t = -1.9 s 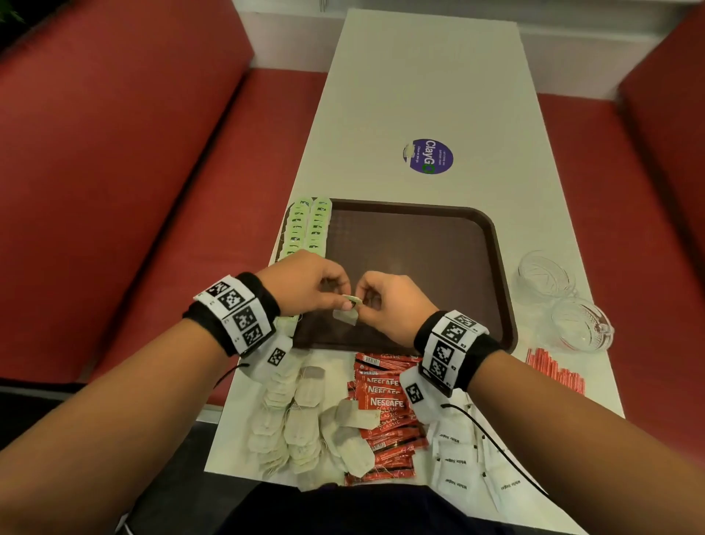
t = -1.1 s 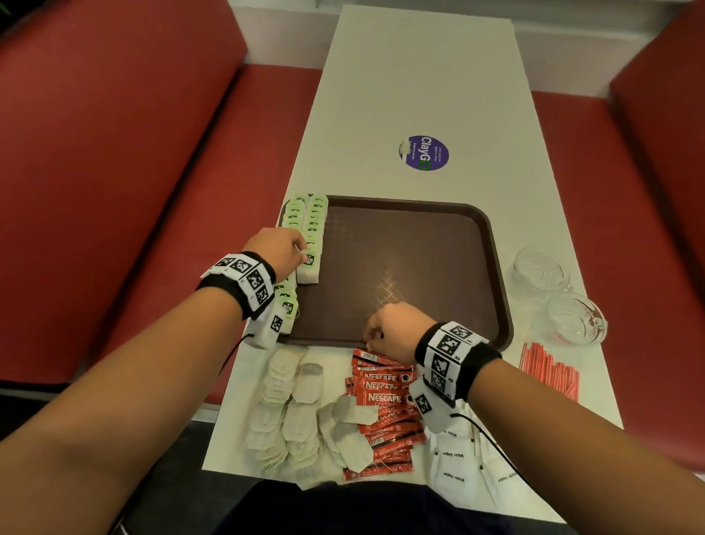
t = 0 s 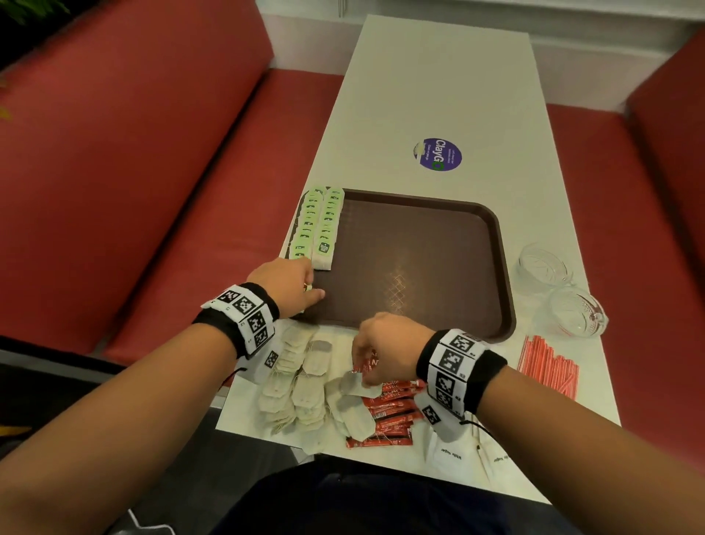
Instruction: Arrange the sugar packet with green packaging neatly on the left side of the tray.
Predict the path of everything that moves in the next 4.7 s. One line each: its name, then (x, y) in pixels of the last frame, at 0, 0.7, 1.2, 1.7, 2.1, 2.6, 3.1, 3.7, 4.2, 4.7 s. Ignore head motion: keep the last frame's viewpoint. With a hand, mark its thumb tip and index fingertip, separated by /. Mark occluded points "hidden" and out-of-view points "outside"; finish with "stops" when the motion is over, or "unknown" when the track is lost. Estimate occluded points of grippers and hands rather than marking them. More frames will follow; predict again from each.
green-label sachet: hidden hidden (327, 309) (340, 286) (339, 272) (322, 260) (322, 266) hidden hidden hidden
green-label sachet: (359, 385) (346, 377) (356, 319) (356, 277) (362, 284) (364, 288) (364, 289) (349, 292) (343, 266) (321, 268)
left hand: (323, 292)/(306, 284) (320, 356)/(322, 352) (326, 295)/(327, 296) (340, 277)/(340, 279) (334, 257)/(335, 262) (324, 245)/(321, 238) (334, 250)/(314, 244) (347, 266)/(334, 272) (340, 251)/(339, 254) (325, 253)/(324, 253)
right hand: (360, 382)/(359, 367) (361, 373)/(356, 374) (375, 315)/(365, 324) (333, 301)/(350, 290) (342, 290)/(350, 289) (373, 292)/(365, 281) (367, 288)/(360, 287) (351, 291)/(353, 266) (347, 291)/(354, 254) (370, 323)/(372, 325)

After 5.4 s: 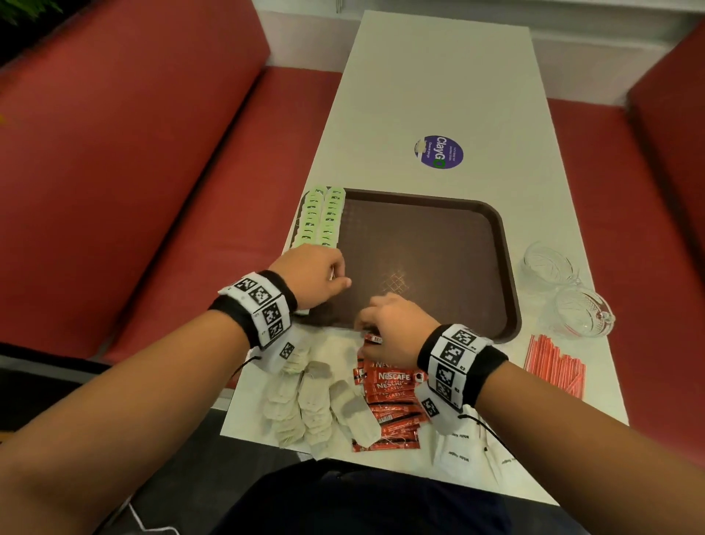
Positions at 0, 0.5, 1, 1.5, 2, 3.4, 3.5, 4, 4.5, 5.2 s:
green-label sachet: hidden hidden (320, 376) (328, 349) (350, 318) (369, 296) (368, 296) (325, 289) (322, 288) (318, 287)
left hand: (349, 280)/(338, 279) (315, 419)/(320, 390) (322, 389)/(324, 373) (333, 342)/(338, 337) (345, 315)/(351, 314) (365, 300)/(360, 292) (364, 297)/(360, 295) (326, 277)/(325, 275) (344, 285)/(326, 276) (304, 425)/(301, 411)
right hand: (357, 351)/(357, 332) (364, 444)/(345, 416) (348, 399)/(358, 396) (348, 347)/(362, 349) (340, 331)/(353, 326) (356, 297)/(366, 299) (356, 299)/(367, 301) (372, 329)/(371, 319) (371, 332)/(371, 324) (332, 416)/(326, 405)

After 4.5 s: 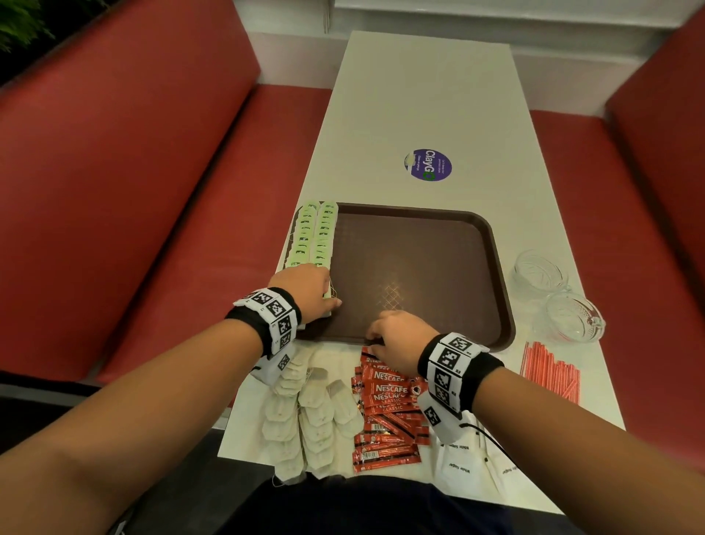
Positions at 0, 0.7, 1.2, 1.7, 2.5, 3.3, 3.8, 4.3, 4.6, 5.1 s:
green-label sachet: hidden hidden hidden hidden hidden (308, 424) (311, 404) (315, 384) (317, 372) (322, 349)
green-label sachet: hidden hidden hidden hidden hidden hidden (329, 361) (326, 371) (328, 357) (337, 342)
left hand: (339, 299)/(321, 290) (303, 443)/(300, 428) (292, 488)/(302, 448) (310, 477)/(316, 442) (306, 487)/(321, 446) (305, 415)/(306, 410) (304, 431)/(305, 412) (305, 405)/(296, 409) (310, 360)/(313, 362) (324, 346)/(324, 339)
right hand: (368, 345)/(367, 337) (331, 433)/(325, 422) (332, 463)/(317, 431) (343, 441)/(326, 421) (346, 457)/(333, 428) (326, 423)/(325, 406) (327, 372)/(330, 366) (328, 389)/(319, 370) (307, 387)/(310, 367) (327, 351)/(327, 352)

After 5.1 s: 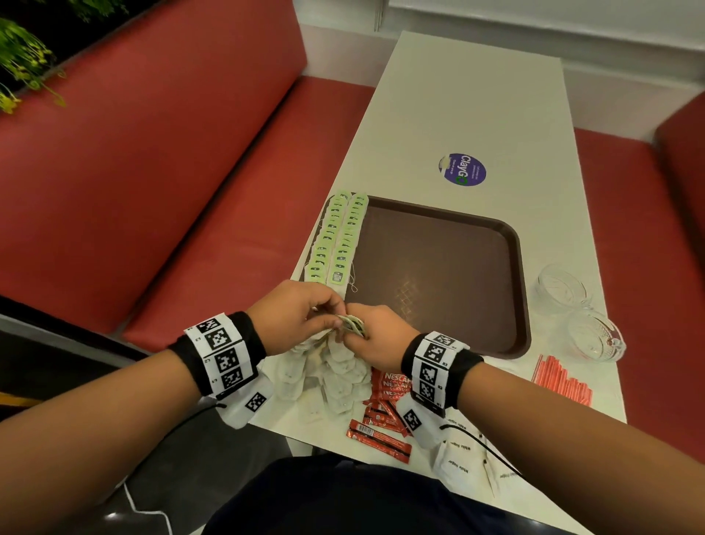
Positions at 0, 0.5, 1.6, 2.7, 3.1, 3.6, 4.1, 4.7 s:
green-label sachet: (339, 329) (342, 280) (337, 290) hidden hidden hidden hidden hidden
green-label sachet: (355, 324) (375, 303) (384, 293) (340, 293) (335, 298) (340, 289) hidden hidden
green-label sachet: hidden (381, 303) (397, 293) (398, 282) (398, 282) (385, 287) (338, 289) hidden
left hand: (342, 326)/(343, 319) (336, 263)/(343, 262) (344, 295)/(340, 287) (339, 279)/(343, 282) (340, 309)/(340, 293) (361, 288)/(356, 280) (343, 272)/(345, 274) (355, 302)/(335, 290)
right hand: (343, 332)/(343, 334) (361, 304)/(367, 308) (380, 295)/(380, 300) (382, 276)/(387, 292) (384, 279)/(390, 286) (379, 291)/(378, 289) (378, 319)/(378, 307) (392, 330)/(383, 327)

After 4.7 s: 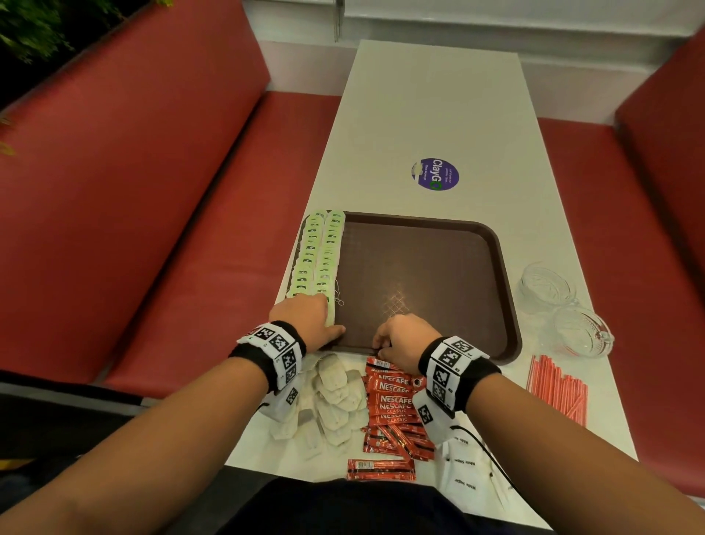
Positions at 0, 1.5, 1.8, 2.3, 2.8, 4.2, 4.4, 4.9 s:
green-label sachet: hidden (308, 352) (325, 330) (359, 307) (353, 242) (360, 216) stops
green-label sachet: hidden (325, 358) (350, 327) (377, 297) (406, 274) (414, 250) (411, 245) (364, 222)
green-label sachet: hidden hidden (361, 318) (384, 299) (416, 283) (419, 269) (417, 269) (426, 272)
left hand: (342, 325)/(320, 315) (307, 338)/(310, 339) (325, 317)/(328, 319) (362, 295)/(365, 289) (349, 235)/(349, 236) (402, 256)/(398, 255) (396, 255)/(396, 254) (348, 221)/(346, 220)
right hand: (383, 349)/(373, 347) (333, 358)/(340, 359) (361, 325)/(355, 314) (367, 303)/(365, 286) (400, 280)/(399, 276) (398, 266)/(400, 268) (395, 272)/(401, 264) (423, 272)/(418, 268)

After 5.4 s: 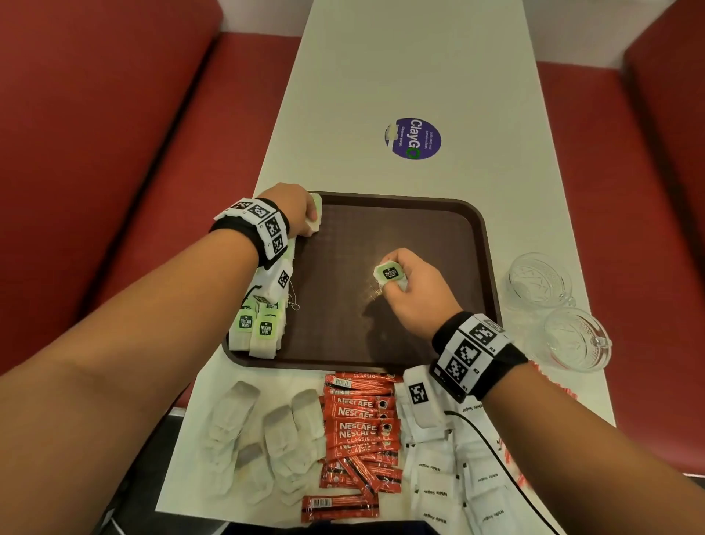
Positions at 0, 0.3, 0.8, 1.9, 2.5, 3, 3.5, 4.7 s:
green-label sachet: (389, 276) (378, 276) (365, 267) hidden (307, 222) stops
green-label sachet: hidden hidden hidden hidden hidden (278, 430) (273, 412) (305, 273)
left hand: (311, 230)/(312, 221) (344, 215)/(337, 215) (358, 254)/(358, 254) (316, 223)/(307, 222) (289, 373)/(291, 372) (279, 455)/(273, 428) (274, 409)/(266, 407) (296, 256)/(303, 257)
right hand: (387, 283)/(380, 271) (375, 281)/(373, 259) (354, 276)/(368, 248) (375, 361)/(369, 368) (310, 417)/(307, 409) (311, 431)/(295, 408) (311, 431)/(305, 417) (325, 319)/(329, 302)

